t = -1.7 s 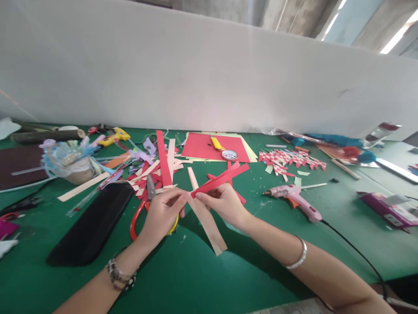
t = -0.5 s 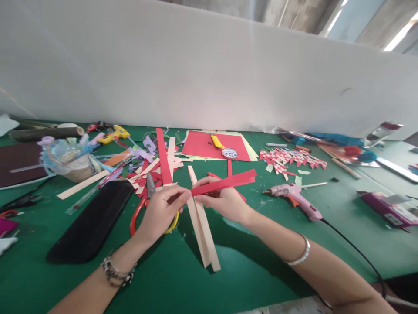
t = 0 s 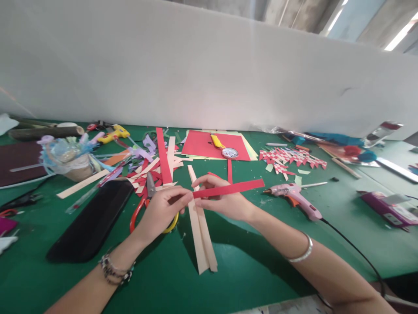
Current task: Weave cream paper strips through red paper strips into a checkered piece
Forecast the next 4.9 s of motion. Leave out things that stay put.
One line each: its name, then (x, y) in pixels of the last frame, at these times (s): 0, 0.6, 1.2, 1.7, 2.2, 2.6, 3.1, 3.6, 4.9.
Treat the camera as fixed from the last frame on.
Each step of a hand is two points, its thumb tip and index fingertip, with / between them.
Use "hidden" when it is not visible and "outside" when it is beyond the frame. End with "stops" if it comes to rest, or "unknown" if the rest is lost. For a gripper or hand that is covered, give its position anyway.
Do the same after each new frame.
folded red paper strip: (227, 189) (230, 191) (230, 190) (229, 191) (229, 188) (226, 184) (225, 183) (198, 166) (199, 173)
folded cream paper strip: (201, 234) (201, 230) (204, 230) (208, 232) (214, 231) (216, 229) (214, 224) (202, 205) (208, 210)
folded cream paper strip: (193, 176) (193, 176) (193, 176) (193, 176) (193, 176) (193, 176) (193, 176) (190, 169) (234, 161)
left hand: (195, 194)/(192, 206) (195, 193)/(199, 199) (196, 193)/(194, 200) (194, 193)/(188, 212) (197, 199)/(194, 212) (197, 199)/(194, 213) (194, 197)/(189, 215) (183, 187)/(183, 199) (187, 189)/(186, 206)
right hand: (195, 203)/(194, 191) (198, 190)/(204, 200) (197, 191)/(200, 196) (196, 196)/(198, 200) (196, 198)/(199, 203) (198, 197)/(200, 201) (197, 197)/(197, 197) (190, 180)/(188, 175) (229, 150)/(230, 161)

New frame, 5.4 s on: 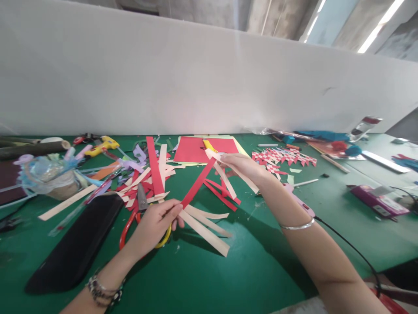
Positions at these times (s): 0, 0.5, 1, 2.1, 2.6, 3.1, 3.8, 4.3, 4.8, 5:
folded red paper strip: (198, 183) (189, 185) (187, 181) (186, 182) (188, 176) (185, 181) (183, 181) (184, 181) stops
folded cream paper strip: (205, 229) (203, 222) (200, 221) (198, 221) (197, 221) (195, 218) (194, 217) (194, 217) (198, 222) (200, 221)
folded cream paper strip: (229, 171) (221, 180) (209, 201) (200, 193) (200, 197) (198, 195) (196, 200) stops
left hand: (184, 205)/(181, 221) (181, 201)/(179, 216) (180, 198)/(179, 211) (179, 200)/(178, 213) (179, 200)/(179, 214) (179, 199)/(178, 214) (178, 199)/(179, 211) (179, 199)/(179, 213) stops
right hand: (219, 158)/(217, 168) (211, 171)/(214, 186) (199, 202)/(211, 209) (193, 196)/(194, 188) (187, 189)/(194, 199) (187, 187)/(196, 199) (186, 193)/(196, 202) (185, 192)/(193, 198) (182, 194)/(187, 205) (182, 195)/(187, 205)

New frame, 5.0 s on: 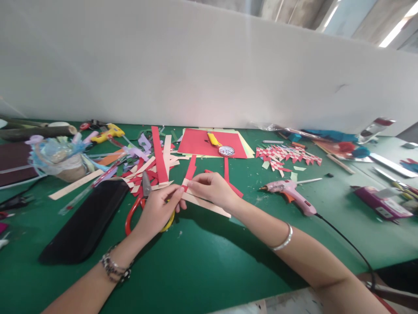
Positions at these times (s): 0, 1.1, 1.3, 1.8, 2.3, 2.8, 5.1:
folded red paper strip: (191, 171) (197, 202) stops
folded cream paper strip: (206, 205) (213, 234) (225, 228) stops
folded cream paper strip: (201, 191) (228, 215) (238, 206) (213, 220) (215, 216) (213, 217) (224, 214)
left hand: (185, 188)/(184, 202) (194, 218)/(191, 227) (197, 239)/(206, 228) (185, 278)/(203, 236) (186, 288)/(205, 236) (188, 288)/(205, 236) (189, 283)/(205, 236)
right hand: (186, 183)/(190, 193) (202, 219)/(209, 225) (203, 222)/(207, 223) (212, 219)/(211, 212) (214, 232)/(211, 227) (218, 231)/(213, 226) unknown

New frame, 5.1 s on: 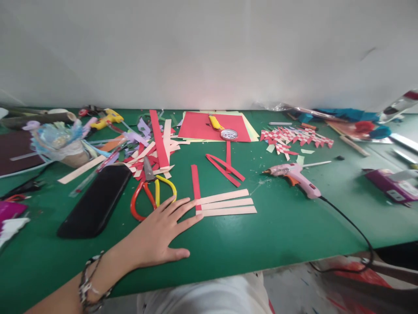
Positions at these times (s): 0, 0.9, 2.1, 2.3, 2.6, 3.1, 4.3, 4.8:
folded red paper strip: (225, 170) (225, 170) (251, 188) (249, 187) (266, 198) hidden (221, 194) (222, 191)
left hand: (191, 257)/(205, 217) (201, 223)/(204, 195) (205, 210)/(202, 209) (205, 207)/(200, 209) (203, 202)/(201, 208) (203, 201)/(202, 205) (207, 210)/(206, 205) (206, 213)/(207, 206)

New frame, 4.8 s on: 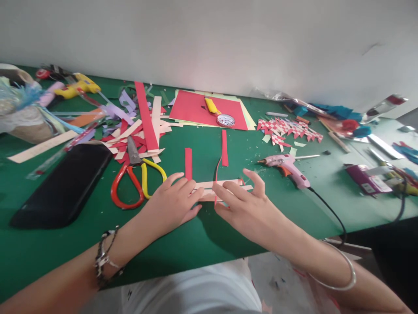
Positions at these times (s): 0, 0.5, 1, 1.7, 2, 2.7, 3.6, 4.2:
folded red paper strip: (216, 179) (206, 176) (206, 177) (205, 188) (200, 189) (201, 185) (196, 177) (197, 177)
left hand: (198, 201)/(199, 194) (202, 210)/(204, 202) (202, 212)/(210, 200) (198, 208)/(199, 201) (192, 212)/(196, 208) (188, 233)/(201, 207) stops
right hand: (226, 200)/(225, 210) (214, 207)/(217, 212) (236, 210)/(246, 214) (209, 176)/(206, 182) (205, 172)/(200, 179) (203, 171)/(201, 176) (200, 172)/(184, 168) (205, 174)/(198, 170)

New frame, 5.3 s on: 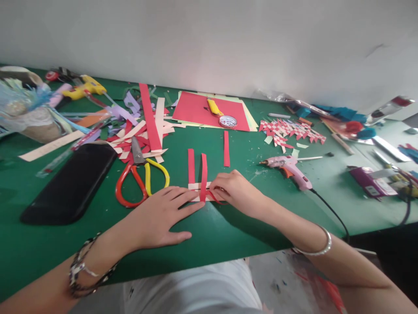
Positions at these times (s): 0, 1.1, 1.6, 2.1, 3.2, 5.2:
folded cream paper strip: (208, 185) (208, 185) (208, 185) (208, 185) (213, 184) (217, 178)
right hand: (214, 188)/(215, 197) (219, 191)/(214, 189) (213, 189)/(213, 192) (222, 193)/(216, 196) (213, 188)/(212, 191) unknown

